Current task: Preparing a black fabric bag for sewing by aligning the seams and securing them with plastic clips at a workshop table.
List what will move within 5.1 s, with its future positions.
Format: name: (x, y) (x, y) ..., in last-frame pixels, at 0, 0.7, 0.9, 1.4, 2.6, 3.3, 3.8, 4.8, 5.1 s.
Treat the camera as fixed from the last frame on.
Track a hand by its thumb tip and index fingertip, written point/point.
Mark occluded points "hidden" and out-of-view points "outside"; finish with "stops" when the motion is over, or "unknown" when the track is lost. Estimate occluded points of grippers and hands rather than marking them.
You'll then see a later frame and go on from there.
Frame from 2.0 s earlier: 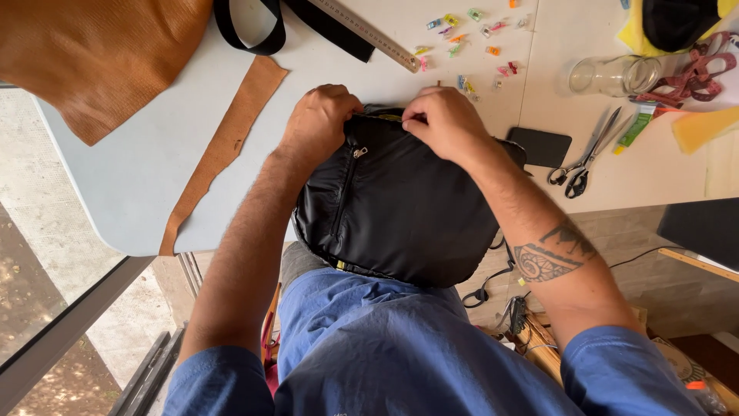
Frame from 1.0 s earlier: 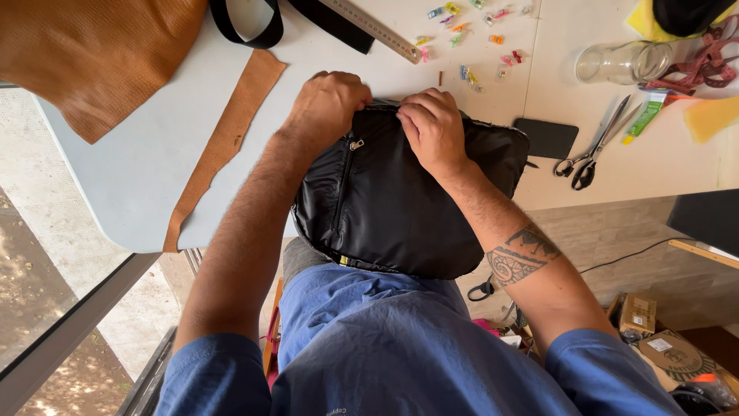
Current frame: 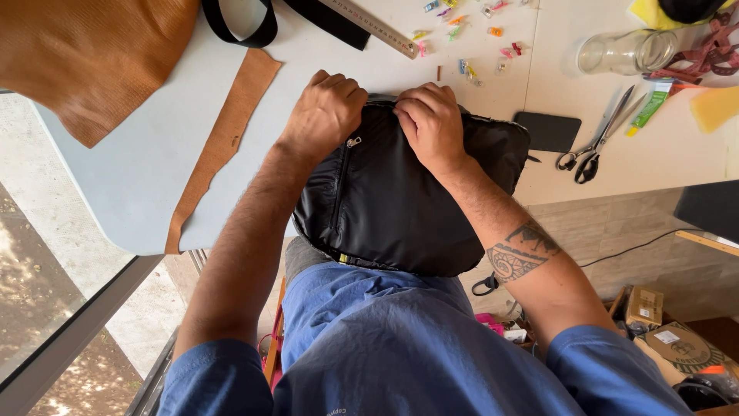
black fabric bag: (404, 190) (402, 186) (401, 184) (398, 186) (395, 190) (389, 193) (383, 191) (412, 156) (400, 179)
yellow-green plastic clip: (420, 35) (420, 35) (414, 42) (365, 93) (470, 245) stops
pink plastic clip: (421, 49) hidden hidden hidden (424, 41) (345, 108) (492, 238) stops
left hand: (339, 104)/(345, 114) (345, 93)/(348, 103) (348, 92)/(345, 101) (353, 91)/(346, 102) (319, 113)/(325, 109) (319, 114)/(323, 104) (276, 121)/(264, 117) (355, 66)/(364, 43) (418, 70)/(438, 54)
right hand: (399, 103)/(399, 110) (408, 63)/(408, 45) (419, 45)/(412, 30) (369, 89)/(368, 82) (420, 42)/(424, 45) (348, 102)/(349, 86) (346, 92)/(342, 73) (505, 99)/(511, 115) (490, 188)/(494, 203)

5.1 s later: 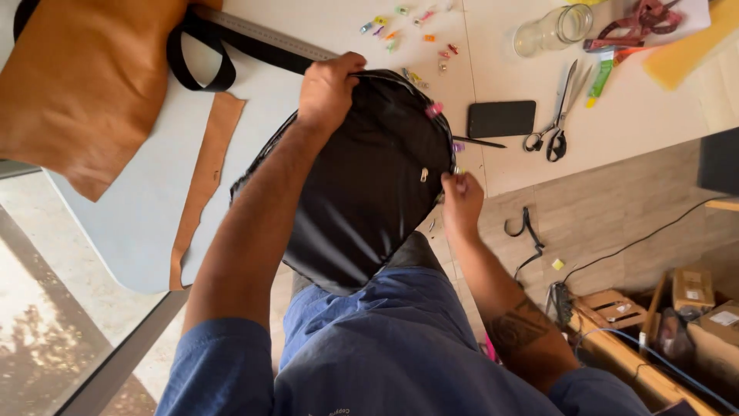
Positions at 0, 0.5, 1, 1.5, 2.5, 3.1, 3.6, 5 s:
black fabric bag: (352, 179) (354, 187) (347, 179) (347, 174) (350, 177) (347, 183) (343, 185) (338, 184)
clear plastic clip: hidden hidden hidden hidden hidden (428, 80) (440, 90) hidden
left hand: (349, 79)/(361, 62) (405, 106)/(406, 109) (393, 112)/(401, 103) (397, 110)/(399, 106) (404, 103)/(410, 107) (404, 109)/(411, 109) (406, 108)/(412, 108) (360, 111)/(356, 110)
right hand: (445, 175)/(452, 188) (449, 143)/(451, 136) (420, 126)/(426, 119) (419, 117)/(426, 114) (426, 122)/(429, 128) (437, 82)/(441, 94) (443, 91)/(439, 91) (404, 109)/(408, 101)

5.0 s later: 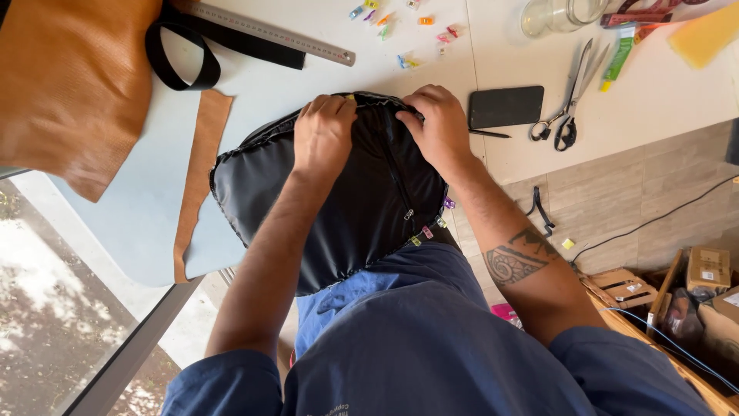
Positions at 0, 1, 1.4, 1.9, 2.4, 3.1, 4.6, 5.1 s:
black fabric bag: (331, 192) (332, 196) (332, 195) (332, 195) (330, 199) (330, 202) (330, 200) (328, 211)
yellow plastic clip: (411, 62) (411, 62) (411, 62) (411, 62) (415, 62) (364, 124) hidden hidden
blue plastic clip: (403, 61) (403, 61) (403, 61) (403, 61) (403, 61) (403, 61) (403, 61) (398, 93)
left hand: (355, 111)/(351, 111) (361, 124)/(351, 129) (363, 121)/(357, 130) (364, 124)/(360, 127) (352, 127)/(354, 132) (345, 129)/(353, 135) (369, 113)/(378, 119) (369, 137)/(380, 125)
right hand: (400, 110)/(404, 101) (418, 121)/(421, 122) (421, 125)/(422, 122) (422, 121)/(423, 119) (414, 68)/(415, 62) (370, 116)/(358, 117) (404, 73)/(408, 68) (400, 86)/(395, 88)

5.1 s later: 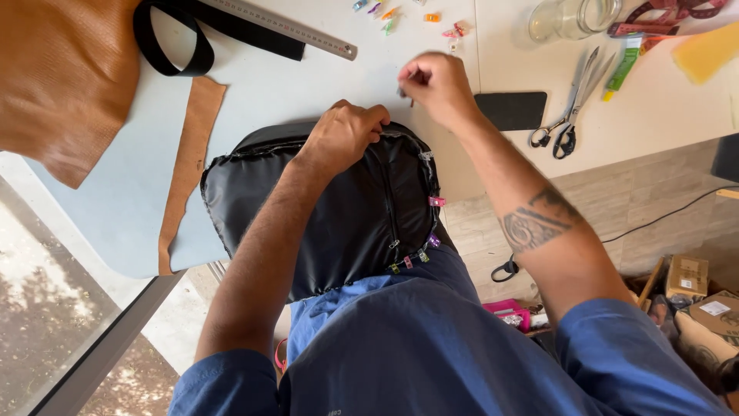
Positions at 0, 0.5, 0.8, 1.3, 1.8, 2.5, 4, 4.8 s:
blue plastic clip: (403, 90) (422, 131) (411, 136) (409, 147) stops
clear plastic clip: (454, 45) (454, 45) (454, 45) (454, 45) (438, 58) (392, 135) (382, 138) hidden
left hand: (370, 134)/(382, 122) (403, 142)/(399, 134) (404, 137)/(394, 138) (383, 143)/(390, 129) (374, 139)/(386, 125) (364, 137)/(378, 126) (363, 134)/(375, 123) (265, 156)/(258, 159)
right hand: (405, 83)/(400, 85) (424, 137)/(426, 127) (419, 140)/(418, 133) (444, 82)/(444, 75) (439, 69)/(441, 69) (400, 127)/(393, 130) (388, 135)/(391, 127) (326, 147)/(323, 144)

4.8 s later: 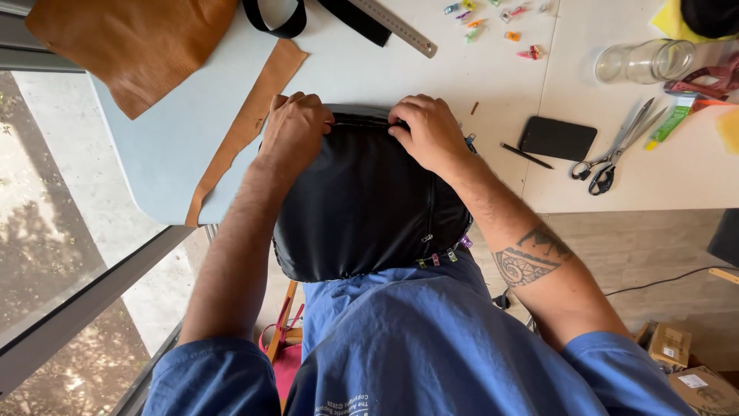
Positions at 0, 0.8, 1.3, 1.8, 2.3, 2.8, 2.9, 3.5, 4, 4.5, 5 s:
pink-red plastic clip: (525, 53) (525, 53) (525, 53) (525, 53) (525, 53) (515, 53) (515, 55) (419, 148) (411, 112) (348, 108) (333, 114)
left hand: (332, 124)/(324, 126) (343, 117)/(344, 118) (342, 115)/(333, 116) (333, 112)/(327, 118) (334, 111)/(331, 117) (322, 115)/(328, 116) (320, 114)/(328, 117) (333, 114)/(330, 118) (333, 114)/(330, 118) (322, 113)/(331, 116) (327, 112)/(331, 117)
right hand: (395, 127)/(393, 123) (391, 120)/(392, 116) (399, 122)/(403, 124) (409, 125)/(414, 126) (421, 125)/(420, 125) (519, 58)/(519, 44) (518, 56)/(520, 48) (427, 140)/(421, 141) (418, 112)/(409, 108) (353, 103)/(351, 103) (348, 106)/(340, 108)

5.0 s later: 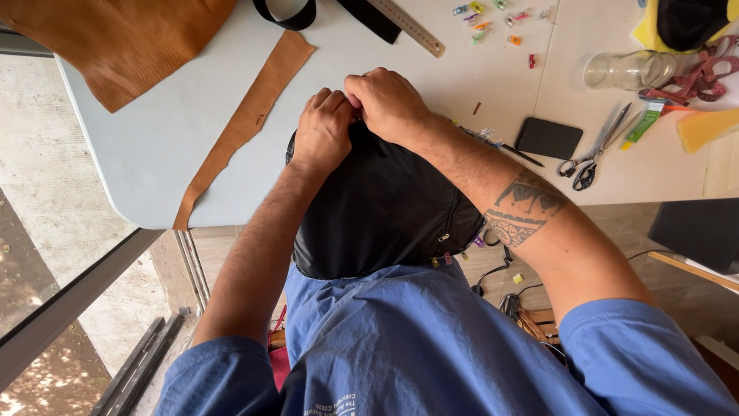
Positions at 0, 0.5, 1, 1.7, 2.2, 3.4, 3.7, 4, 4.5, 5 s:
black fabric bag: (385, 194) (389, 193) (395, 189) (399, 188) (397, 192) (395, 195) (396, 193) stops
green plastic clip: (480, 36) (480, 36) (451, 60) (403, 100) (396, 115) (430, 119) (420, 125) stops
left hand: (348, 111)/(351, 116) (388, 117)/(379, 119) (367, 116)/(378, 114) (364, 111)/(376, 116) (361, 116)/(375, 121) (388, 114)/(384, 121) (390, 115)/(386, 119) (394, 113)/(389, 120) (378, 117)/(389, 131) (393, 117)/(395, 127)
right hand: (371, 105)/(365, 108) (431, 124)/(432, 122) (481, 37)/(472, 30) (400, 101)/(416, 94) (400, 117)/(418, 112) (426, 112)/(448, 110) (416, 118)/(438, 120) (420, 121)/(435, 122) (430, 121)/(433, 119) (423, 118)/(441, 116)

